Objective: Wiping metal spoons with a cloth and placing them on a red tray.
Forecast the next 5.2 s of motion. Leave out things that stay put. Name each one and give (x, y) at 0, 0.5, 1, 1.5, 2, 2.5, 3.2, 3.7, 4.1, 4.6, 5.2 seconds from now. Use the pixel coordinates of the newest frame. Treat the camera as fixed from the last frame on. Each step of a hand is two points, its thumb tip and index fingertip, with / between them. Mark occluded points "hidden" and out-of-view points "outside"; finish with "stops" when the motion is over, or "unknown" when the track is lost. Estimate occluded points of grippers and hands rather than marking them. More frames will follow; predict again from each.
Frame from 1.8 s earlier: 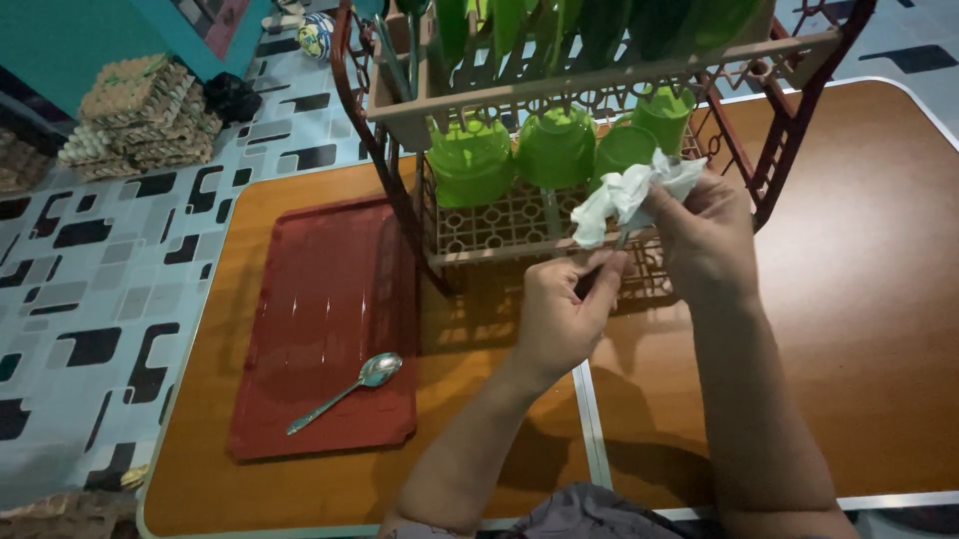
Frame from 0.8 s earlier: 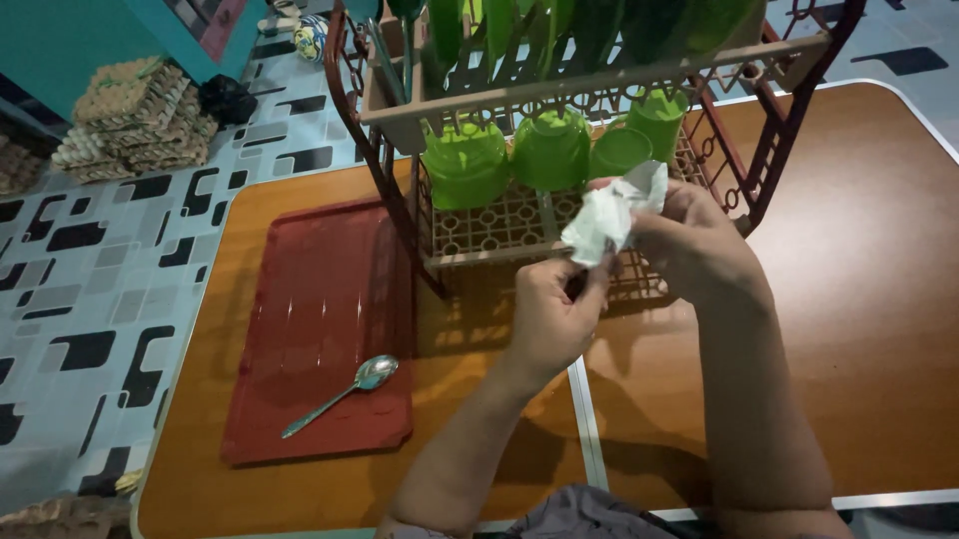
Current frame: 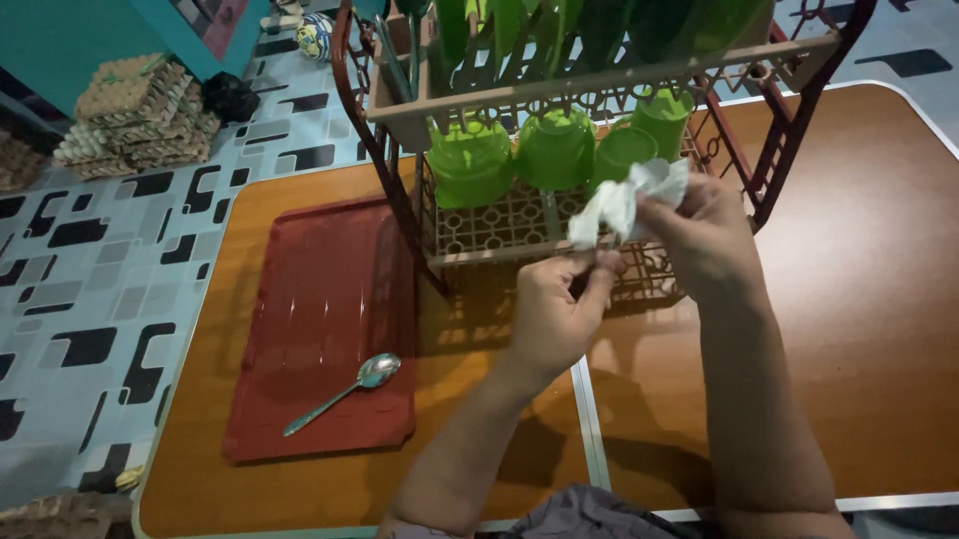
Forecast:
white tissue cloth: (625, 202) (617, 218) (608, 210) (613, 204) (609, 213) (623, 188) (612, 204) (636, 180) (626, 194) stops
right hand: (618, 197)/(622, 194) (611, 231)/(610, 216) (596, 211)/(599, 209) (603, 207)/(607, 200) (598, 222)/(598, 210) (622, 189)/(623, 188) (610, 213)/(607, 205) (640, 177)/(639, 172) (629, 185)/(625, 186) (634, 186)/(635, 191) (618, 186)/(618, 187)

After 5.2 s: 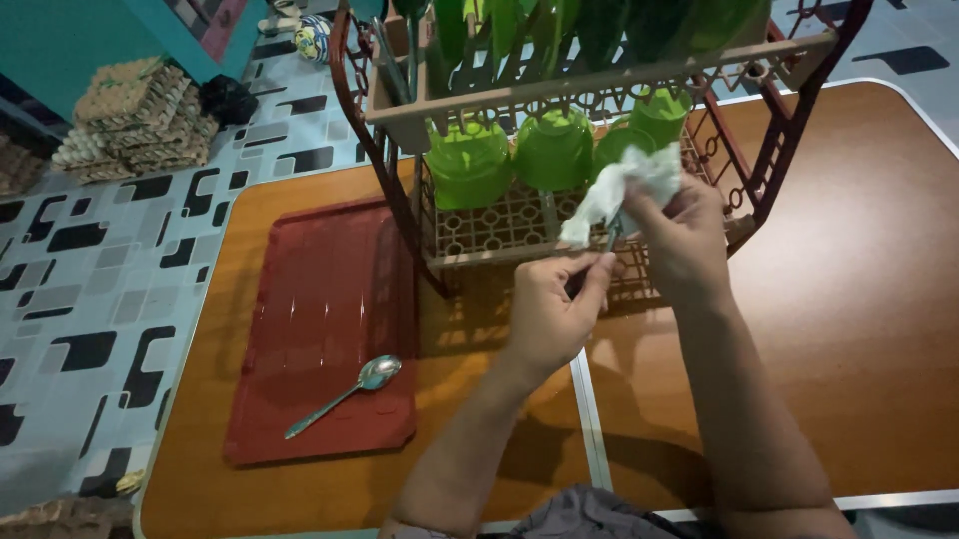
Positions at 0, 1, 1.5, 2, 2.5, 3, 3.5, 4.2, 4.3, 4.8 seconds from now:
white tissue cloth: (620, 192) (634, 182) (634, 182) (630, 188) (611, 209) (629, 215) (621, 220) (601, 238) (586, 258) (567, 273)
metal spoon: (611, 243) (610, 241) (610, 240) (615, 241) (627, 194) (645, 170) (632, 169) (616, 181) (589, 207) (562, 224)
left hand: (611, 247)/(605, 305) (608, 248)/(616, 282) (608, 245)/(616, 284) (607, 257)/(606, 312) (590, 261)/(597, 285) (610, 267)/(625, 308) (613, 271)/(622, 314) (557, 237)/(580, 219) (540, 221)/(574, 201) (574, 231)/(581, 223)
right hand: (616, 186)/(617, 187) (636, 180)/(634, 175) (632, 169)/(637, 176) (637, 191)/(635, 184) (608, 213)/(606, 199) (631, 211)/(623, 201) (624, 218)/(624, 220) (608, 233)/(599, 236) (593, 254)/(580, 259) (555, 262)/(563, 272)

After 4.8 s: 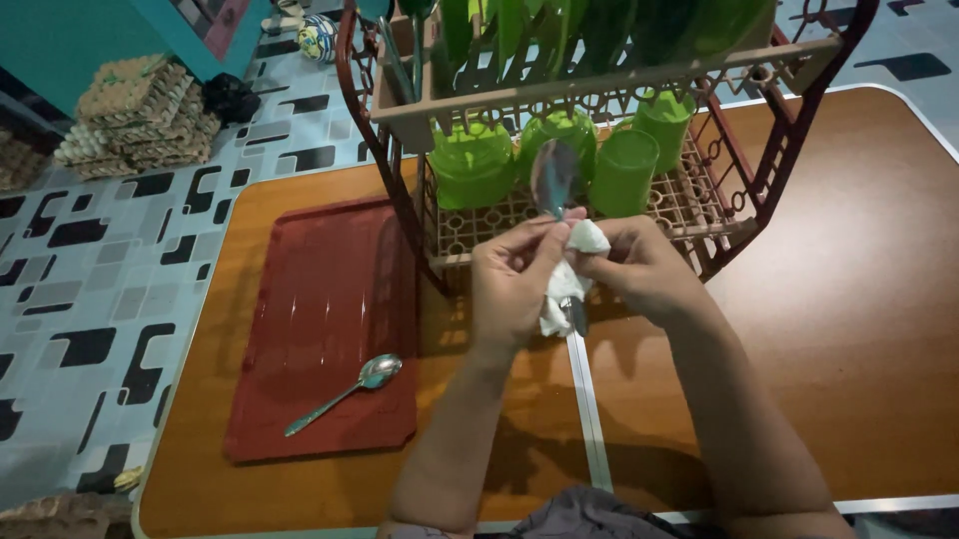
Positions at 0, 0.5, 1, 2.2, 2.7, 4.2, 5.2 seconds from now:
white tissue cloth: (569, 274) (560, 270) (557, 274) (591, 304) (611, 208) (645, 210) (640, 218)
metal spoon: (565, 225) (552, 222) (543, 224) (519, 222) (580, 230) (610, 247) (611, 245)
left hand: (578, 231)/(584, 224) (554, 217)/(563, 213) (539, 217)/(554, 211) (518, 214)/(527, 201) (577, 238)/(590, 237) (607, 257)/(616, 261) (607, 257)/(612, 264)
right hand: (558, 262)/(566, 273) (547, 268)/(550, 274) (552, 269)/(562, 281) (589, 295)/(585, 310) (612, 209)/(594, 219) (620, 187)/(618, 208) (609, 193)/(617, 204)

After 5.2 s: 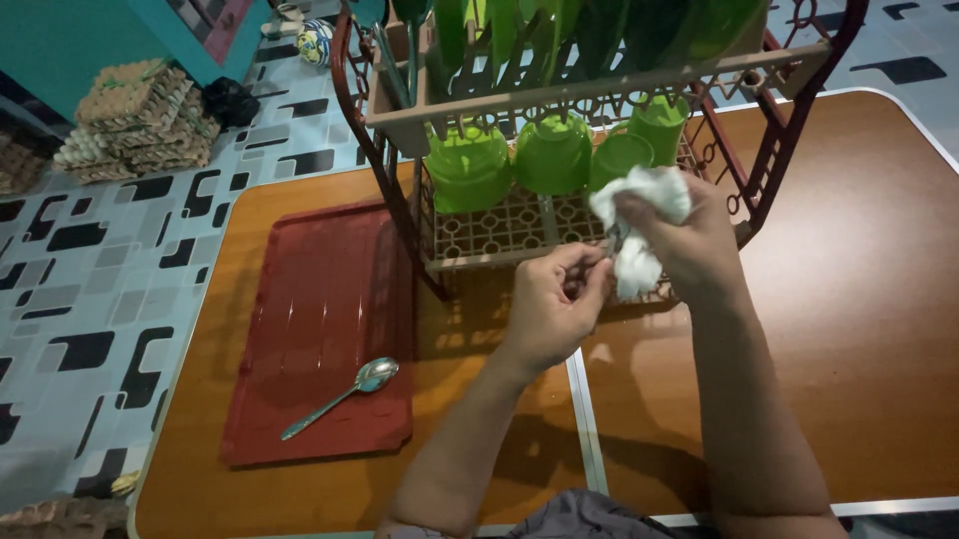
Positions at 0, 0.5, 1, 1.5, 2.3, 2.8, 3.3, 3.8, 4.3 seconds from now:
white tissue cloth: (640, 222) (635, 222) (634, 217) (629, 214) (653, 203) (623, 202) (609, 202) (597, 205) (593, 211)
metal spoon: (611, 249) (606, 247) (606, 246) (600, 250) (614, 256) (464, 141) (382, 25) hidden hidden
left hand: (607, 261)/(612, 268) (602, 262)/(610, 267) (600, 266)/(607, 266) (593, 264)/(603, 263) (613, 271)/(618, 260) (477, 168)/(486, 156) outside (394, 17)/(377, 6) (376, 20)/outside
right hand: (609, 196)/(617, 208) (601, 206)/(612, 200) (603, 201)/(614, 196) (591, 217)/(604, 197) (640, 172)/(627, 209) (605, 171)/(591, 192) (589, 184)/(591, 200) (578, 188)/(569, 201) (575, 195)/(574, 203)

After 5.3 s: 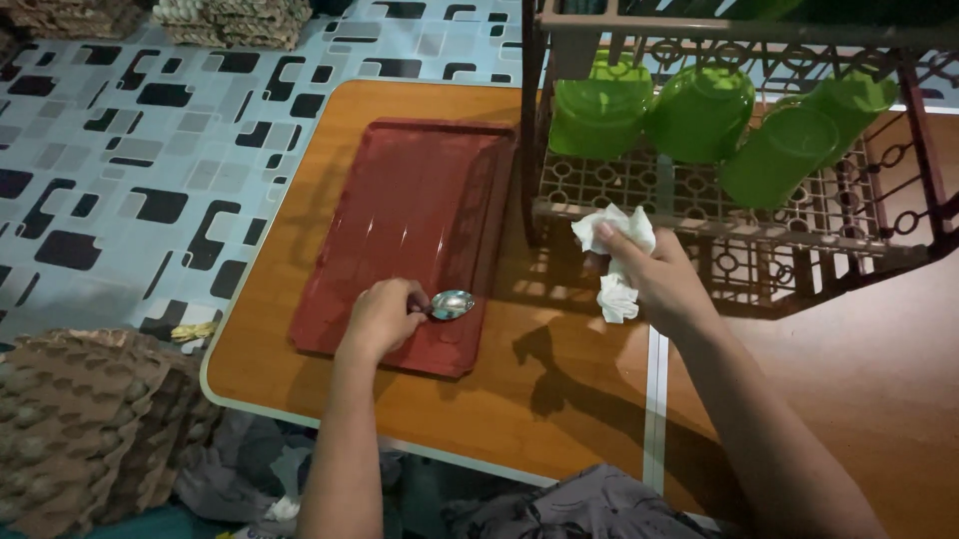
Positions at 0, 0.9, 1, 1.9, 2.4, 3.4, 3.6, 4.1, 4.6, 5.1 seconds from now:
white tissue cloth: (617, 252) (731, 212) (790, 205) (836, 205) (767, 197) (753, 177) (774, 179) (813, 193) (763, 191) (800, 179)
metal spoon: (423, 310) (696, 238) (732, 230) (760, 232) (741, 226) (739, 216) (756, 219) (770, 235) (745, 232) (757, 229)
left hand: (422, 320)/(426, 309) (691, 237)/(694, 233) (707, 244)/(714, 256) (743, 237)/(725, 266) (726, 234)/(718, 260) (712, 222)/(713, 249) (728, 217)/(730, 243) (744, 242)/(735, 267) (730, 233)/(740, 267) (737, 235)/(740, 275)
right hand: (594, 224)/(600, 255) (731, 179)/(714, 189) (790, 163)/(772, 176) (875, 173)/(942, 174) (785, 186)/(789, 162) (772, 178)/(762, 160) (813, 167)/(804, 151) (837, 174)/(827, 118) (733, 205)/(753, 165) (827, 177)/(789, 176)

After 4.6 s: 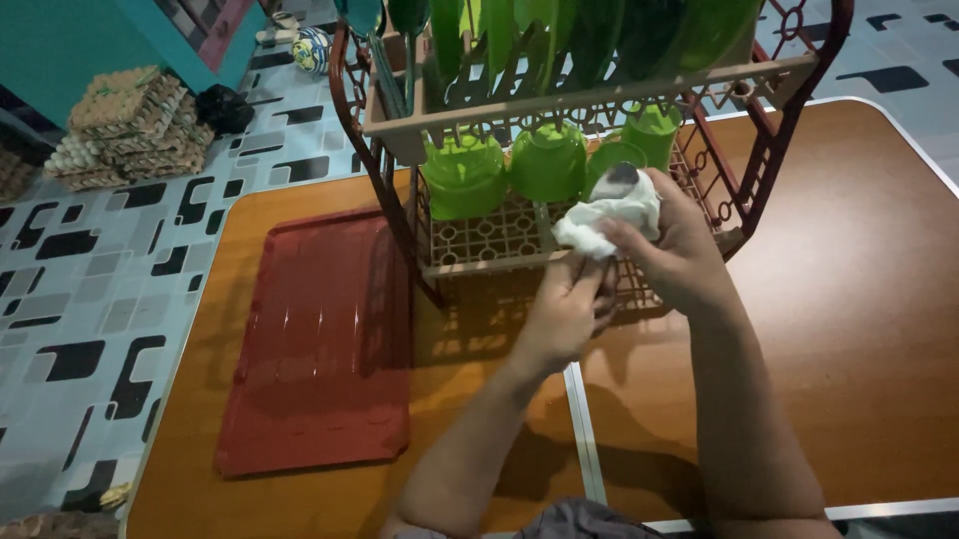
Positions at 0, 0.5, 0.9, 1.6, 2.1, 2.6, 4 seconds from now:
white tissue cloth: (610, 214) (639, 197) (618, 211) (637, 201) (653, 195) (641, 190) (655, 194)
metal spoon: (602, 252) (612, 246) (609, 255) (620, 255) (627, 246) (621, 240) (654, 197)
left hand: (604, 252)/(619, 279) (609, 253)/(623, 286) (609, 259)/(626, 294) (618, 277)/(624, 317) (614, 273)/(617, 313) (609, 262)/(616, 303) (608, 273)/(623, 293)
right hand: (591, 230)/(596, 195) (656, 190)/(631, 196) (616, 209)/(612, 202) (637, 201)/(629, 189) (654, 191)/(649, 187) (645, 194)/(627, 200) (659, 206)/(640, 188)

